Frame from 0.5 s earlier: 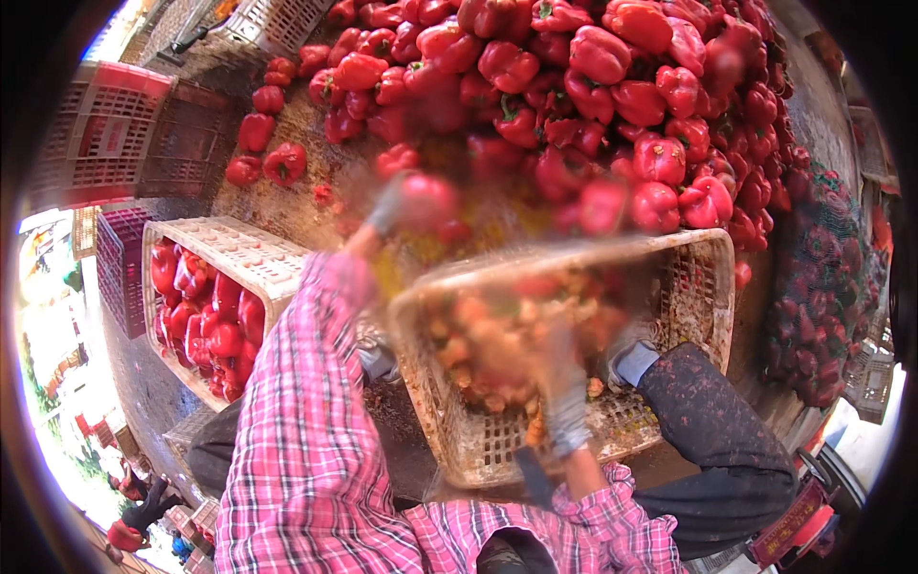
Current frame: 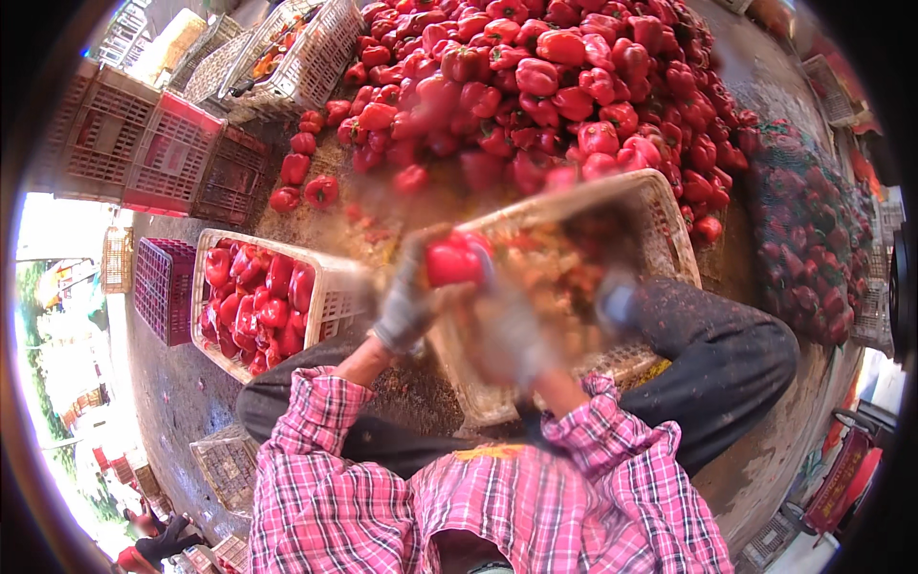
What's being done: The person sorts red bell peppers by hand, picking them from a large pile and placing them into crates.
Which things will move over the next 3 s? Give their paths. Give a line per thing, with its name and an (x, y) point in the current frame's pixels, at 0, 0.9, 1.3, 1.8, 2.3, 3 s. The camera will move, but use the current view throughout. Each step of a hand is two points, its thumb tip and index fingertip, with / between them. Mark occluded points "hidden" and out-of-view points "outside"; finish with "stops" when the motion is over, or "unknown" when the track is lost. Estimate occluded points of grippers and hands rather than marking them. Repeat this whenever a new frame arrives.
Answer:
red bell pepper: (456, 260) (481, 308) (476, 290) (474, 302) (465, 309) (182, 262)
small curved knife: (488, 280) (522, 291) hidden hidden hidden (539, 269)
left hand: (477, 290)/(445, 227) (459, 289)/(477, 276) (458, 273)/(471, 262) (468, 284)/(475, 279) (445, 284)/(471, 277) (161, 266)/(174, 269)
right hand: (468, 307)/(467, 283) (483, 310)/(502, 283) (500, 306)/(516, 277) (478, 339)/(492, 299) (469, 340)/(476, 315) (532, 288)/(515, 290)

